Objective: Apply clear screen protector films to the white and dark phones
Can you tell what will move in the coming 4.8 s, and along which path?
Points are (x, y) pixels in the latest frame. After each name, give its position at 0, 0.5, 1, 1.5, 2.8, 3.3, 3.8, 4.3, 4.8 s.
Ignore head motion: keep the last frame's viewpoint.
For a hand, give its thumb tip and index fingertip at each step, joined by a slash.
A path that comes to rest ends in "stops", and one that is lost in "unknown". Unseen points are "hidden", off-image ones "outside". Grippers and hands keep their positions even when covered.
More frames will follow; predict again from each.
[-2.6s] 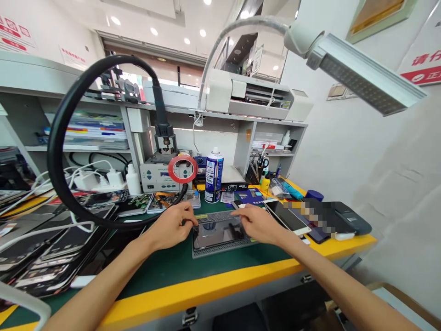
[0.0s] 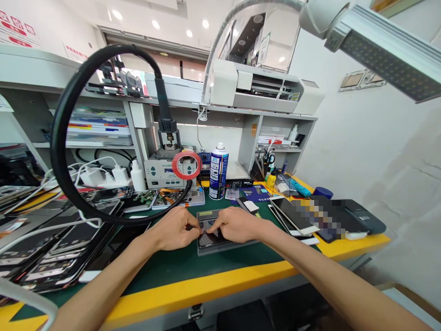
small white wipe: (252, 206) (252, 206) (252, 206) (252, 206) (252, 206) (252, 206) (252, 206) (250, 206) (264, 193)
left hand: (196, 231)/(198, 240) (198, 230)/(199, 239) (199, 229)/(200, 238) (199, 229)/(200, 239) (200, 229)/(202, 238) (199, 229)/(201, 238) (199, 229)/(202, 238) (196, 224)/(203, 229) (196, 224)/(201, 227)
right hand: (224, 227)/(207, 236) (239, 223)/(223, 230) (246, 224)/(227, 229) (250, 223)/(231, 228) (261, 226)/(242, 228) (272, 221)/(254, 224) (269, 212)/(261, 212) (251, 204)/(253, 201) (263, 189)/(265, 187)

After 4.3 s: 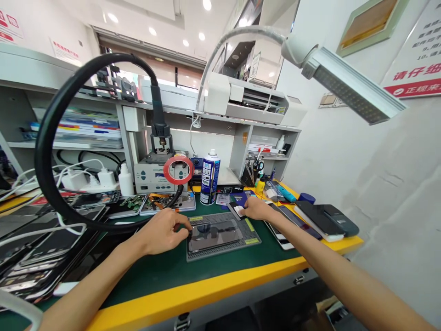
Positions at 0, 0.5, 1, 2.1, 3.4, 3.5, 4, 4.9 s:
dark gray squeegee card: (234, 211) (234, 211) (234, 211) (209, 217) (200, 215) (204, 209) (208, 209) (217, 209)
small white wipe: (240, 211) (253, 198) (249, 197) (245, 202) stops
left hand: (186, 229)/(193, 234) (187, 229)/(192, 232) (187, 229)/(192, 232) (182, 220)/(190, 220) (186, 228)/(193, 226) (186, 228)/(194, 225) (187, 227)/(196, 225) (191, 226)/(193, 229)
right hand: (241, 210)/(243, 206) (253, 195)/(255, 193) (252, 195)/(253, 194) (217, 211)/(215, 214) (204, 222)/(198, 228) (207, 216)/(202, 219) (207, 220)/(202, 221) (205, 221)/(200, 223)

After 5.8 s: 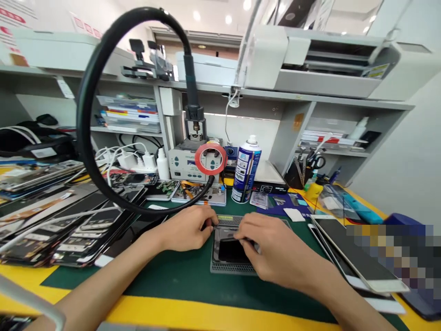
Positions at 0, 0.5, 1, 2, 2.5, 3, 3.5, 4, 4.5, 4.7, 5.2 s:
dark gray squeegee card: (236, 241) (227, 240) (228, 235) (226, 239) (227, 238) (226, 241) (228, 234) (232, 239) (228, 238) (228, 237) (224, 240)
left hand: (212, 228)/(217, 228) (209, 230)/(215, 231) (211, 227)/(218, 226) (204, 232)/(211, 233) (205, 233)/(211, 235) (204, 234)/(211, 235) (205, 233)/(211, 235) (207, 233)/(211, 235) (202, 232)/(208, 235) (201, 232)/(207, 236) (200, 233)/(204, 237)
right hand: (246, 241)/(240, 247) (242, 247)/(233, 256) (240, 233)/(233, 241) (238, 245)/(234, 256) (238, 237)/(231, 243) (240, 240)/(231, 242) (240, 233)/(230, 234) (231, 230)/(230, 228) (227, 228)/(226, 226) (227, 226)/(222, 222) (223, 232)/(217, 223)

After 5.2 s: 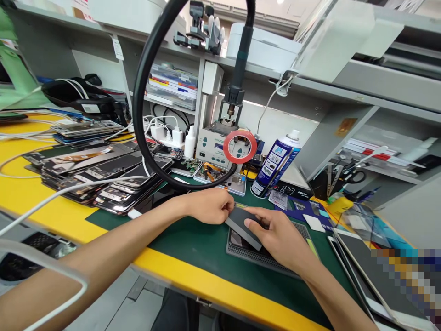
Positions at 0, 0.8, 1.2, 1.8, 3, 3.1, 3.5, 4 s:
dark gray squeegee card: (245, 227) (245, 230) (252, 232) (244, 238) (256, 230) (254, 232) (264, 227) (260, 236)
left hand: (222, 214)/(225, 219) (225, 215)/(227, 220) (226, 214)/(230, 219) (226, 215)/(228, 220) (225, 211)/(231, 219) (225, 211)/(231, 219) (227, 211)/(233, 218) (231, 211)/(233, 219)
right hand: (247, 219)/(238, 209) (248, 221)/(242, 216) (253, 220)/(251, 220) (244, 226)/(244, 228) (256, 220)/(250, 216) (254, 223)/(246, 222) (263, 218)/(255, 217) (260, 228)/(253, 231)

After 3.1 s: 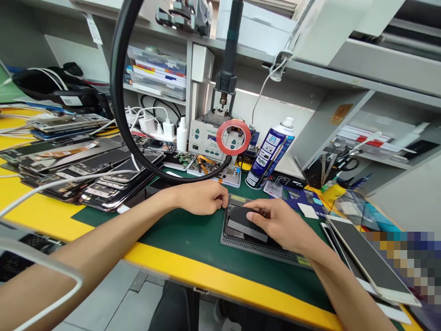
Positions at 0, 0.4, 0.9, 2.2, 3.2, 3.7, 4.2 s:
dark gray squeegee card: (248, 222) (257, 217) (253, 226) (262, 226) (259, 229) (244, 224) (246, 225)
left hand: (219, 203)/(226, 210) (221, 203)/(227, 209) (225, 202)/(228, 210) (230, 204)/(229, 211) (228, 206)/(228, 212) (226, 208)/(225, 212) (224, 208)/(225, 212)
right hand: (248, 213)/(241, 213) (257, 207)/(249, 208) (254, 218)/(247, 221) (271, 221)/(251, 216) (272, 230)/(252, 231) (259, 224)/(240, 224) (263, 226)/(246, 228)

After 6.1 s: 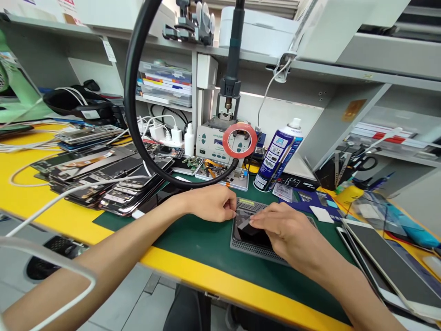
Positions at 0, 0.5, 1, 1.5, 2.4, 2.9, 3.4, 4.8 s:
dark gray squeegee card: (252, 226) (260, 237) (259, 249) (263, 247) (281, 224) (269, 218) (270, 223) (272, 220)
left hand: (233, 216)/(232, 216) (232, 220)/(231, 216) (231, 226)/(229, 217) (231, 226)/(230, 218) (238, 225)/(232, 217) (242, 228)/(232, 218) stops
right hand: (267, 224)/(246, 229) (258, 225)/(250, 218) (246, 230)/(241, 218) (252, 225)/(247, 215) (281, 213)/(265, 194) (271, 219)/(253, 205) (274, 221)/(255, 209) (278, 220)/(256, 210)

